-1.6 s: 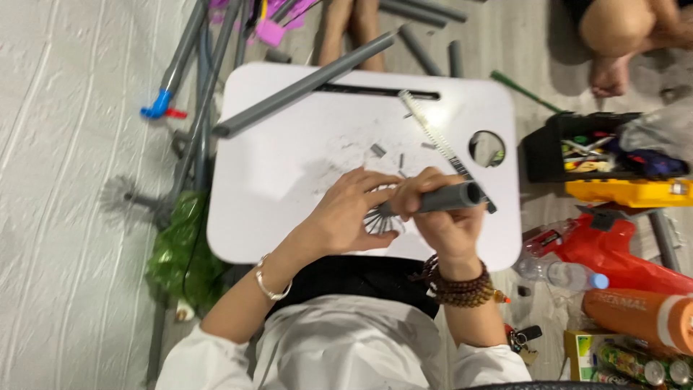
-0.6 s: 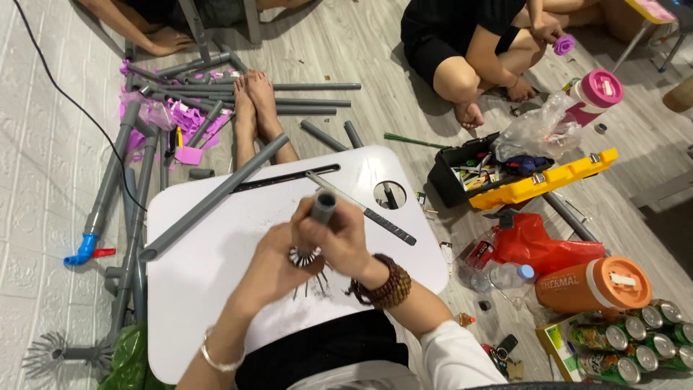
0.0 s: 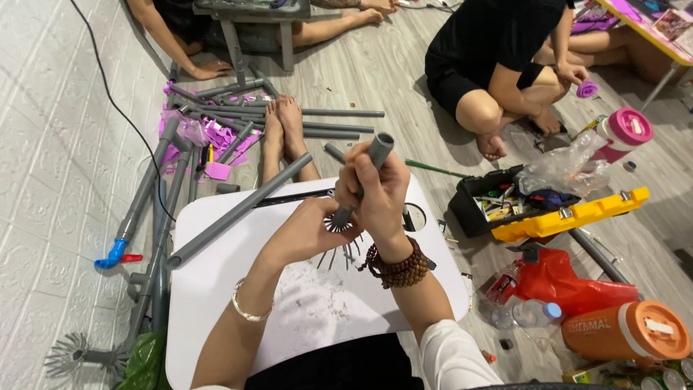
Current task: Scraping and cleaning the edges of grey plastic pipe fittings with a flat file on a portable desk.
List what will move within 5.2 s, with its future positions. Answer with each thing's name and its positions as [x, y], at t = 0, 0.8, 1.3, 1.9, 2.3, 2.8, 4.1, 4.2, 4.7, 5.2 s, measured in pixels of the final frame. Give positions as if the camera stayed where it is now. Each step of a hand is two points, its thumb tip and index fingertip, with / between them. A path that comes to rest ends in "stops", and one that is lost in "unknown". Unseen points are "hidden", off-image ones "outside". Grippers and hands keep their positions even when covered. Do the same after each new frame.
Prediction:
left hand: [356, 236]/[352, 227] [362, 240]/[363, 230] [362, 245]/[365, 236] [353, 255]/[355, 243] [359, 256]/[357, 246] [363, 251]/[357, 244] [371, 244]/[362, 244] [370, 242]/[358, 245] [368, 231]/[349, 245] [361, 226]/[350, 248]
right hand: [364, 159]/[348, 159] [380, 136]/[359, 146] [367, 137]/[349, 148] [350, 148]/[335, 147] [356, 145]/[340, 146] [356, 126]/[335, 133] [352, 124]/[336, 138] [351, 126]/[334, 141] [351, 124]/[336, 141] [344, 129]/[330, 145]

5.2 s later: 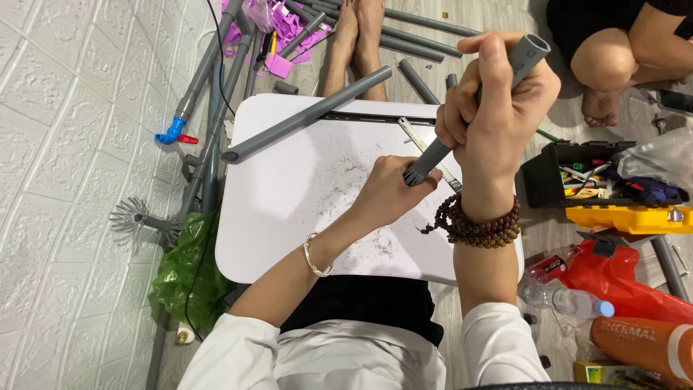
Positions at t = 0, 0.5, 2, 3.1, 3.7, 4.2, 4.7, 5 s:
grey plastic pipe with splayed prongs: [452, 136] [448, 137] [498, 126] [464, 154] [444, 162] [395, 193] [421, 192] [349, 213]
left hand: [440, 176]/[417, 196] [431, 172]/[424, 188] [396, 204]/[401, 202] [411, 242]/[405, 203] [298, 225]/[323, 213] [347, 240]/[322, 206] [320, 220]/[315, 204] [363, 227]/[362, 202]
right hand: [499, 45]/[462, 65] [491, 45]/[458, 65] [627, 11]/[581, 28] [561, 98]/[545, 126] [531, 102]/[496, 124] [499, 146]/[463, 146] [499, 158]/[472, 154] [417, 176]/[389, 174]

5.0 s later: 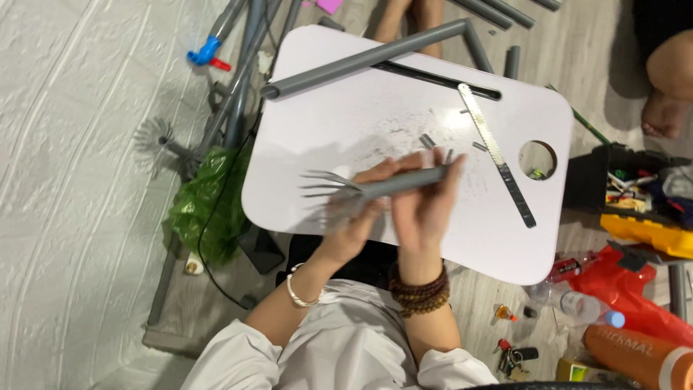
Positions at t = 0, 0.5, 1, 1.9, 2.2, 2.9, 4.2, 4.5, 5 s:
grey plastic pipe with splayed prongs: [381, 186] [333, 162] [375, 178] [391, 175] [392, 178] [394, 183] [400, 178] [407, 184] [405, 183]
flat metal file with black handle: [494, 153] [494, 153] [491, 145] [477, 156] [462, 159] [414, 168] [441, 151] [449, 148] [446, 140]
left hand: [396, 205]/[399, 178] [326, 172]/[348, 156] [368, 183]/[379, 196] [387, 181]/[399, 184] [388, 185]/[402, 192] [390, 190]/[400, 197] [404, 192]/[407, 183] [409, 193]/[415, 182] [407, 192]/[406, 177]
right hand: [461, 160]/[432, 152] [492, 186]/[502, 175] [504, 196]/[515, 188] [440, 243]/[445, 224] [428, 246]/[435, 225] [407, 246]/[414, 223] [400, 239]/[433, 203] [406, 237]/[434, 201] [407, 239]/[437, 204]

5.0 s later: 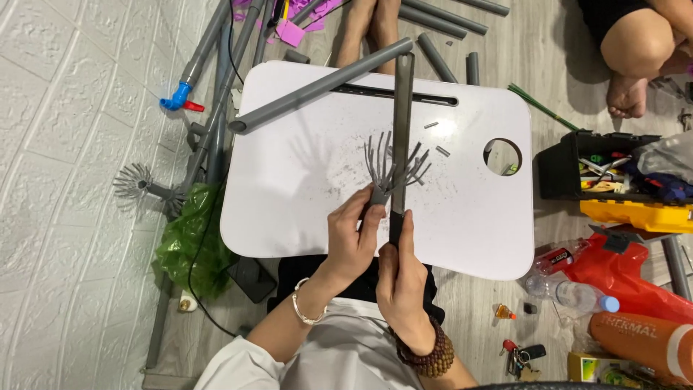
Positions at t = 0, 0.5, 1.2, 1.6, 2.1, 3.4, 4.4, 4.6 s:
grey plastic pipe with splayed prongs: [380, 195] [380, 216] [372, 215] [364, 204] [361, 210] [362, 211] [370, 208] [373, 210]
flat metal file with black handle: [401, 152] [404, 167] [378, 172] [387, 174] [382, 170] [379, 168] [384, 163] [387, 160]
left hand: [382, 204]/[382, 189] [385, 221]/[385, 217] [379, 227]/[373, 212] [379, 216]/[372, 193] [373, 215]/[364, 196] [376, 217]/[367, 200] [376, 215]/[368, 197] [380, 215]/[377, 192]
right hand: [391, 249]/[413, 211] [396, 259]/[418, 227] [407, 278]/[418, 240] [408, 264]/[413, 221] [395, 246]/[397, 213] [402, 243]/[398, 212] [403, 237]/[391, 222] [405, 234]/[394, 222]

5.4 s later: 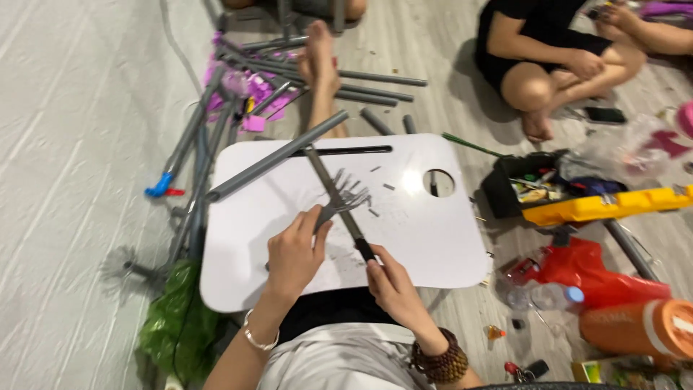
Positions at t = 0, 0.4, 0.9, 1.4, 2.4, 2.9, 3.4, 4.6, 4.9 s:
grey plastic pipe with splayed prongs: [321, 220] [331, 230] [324, 235] [328, 232] [333, 229] [313, 212] [314, 216] [319, 213] [333, 220]
left hand: [325, 219]/[316, 207] [339, 236]/[332, 224] [330, 232]/[323, 221] [332, 234]/[326, 221] [335, 224]/[329, 215] [327, 215]/[320, 209] [323, 218]/[320, 212] [328, 209]/[320, 202] [339, 212]/[333, 203]
right hand: [369, 262]/[358, 250] [369, 260]/[356, 249] [365, 260]/[354, 251] [365, 257]/[354, 247] [368, 254]/[358, 240] [371, 262]/[361, 246] [371, 263]/[361, 247] [371, 260]/[365, 243] [376, 254]/[367, 236]

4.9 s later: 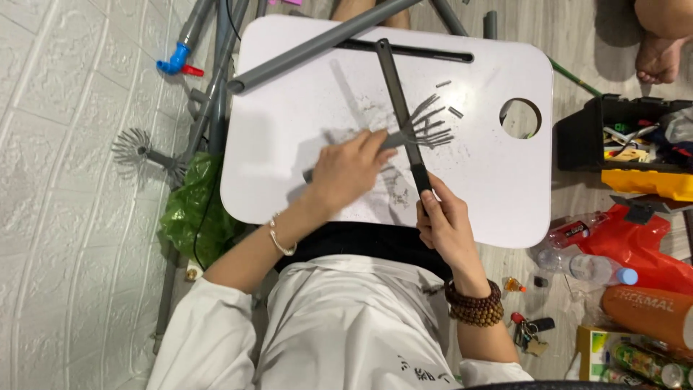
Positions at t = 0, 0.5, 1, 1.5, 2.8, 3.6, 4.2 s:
grey plastic pipe with splayed prongs: [381, 144] [380, 136] [388, 162] [381, 146] [377, 141] [345, 138] [380, 171]
flat metal file with black handle: [404, 121] [404, 115] [424, 154] [411, 138] [415, 143] [392, 160] [401, 145]
left hand: [390, 136]/[384, 123] [380, 153]/[372, 129] [386, 172]/[367, 144] [382, 166]/[371, 144] [378, 143]/[362, 136] [356, 152]/[341, 153] [385, 182]/[370, 178]
right hand: [424, 193]/[416, 170] [428, 197]/[420, 174] [441, 224]/[436, 197] [432, 225]/[439, 180] [440, 219]/[438, 177] [427, 221]/[415, 183] [427, 207]/[423, 169]

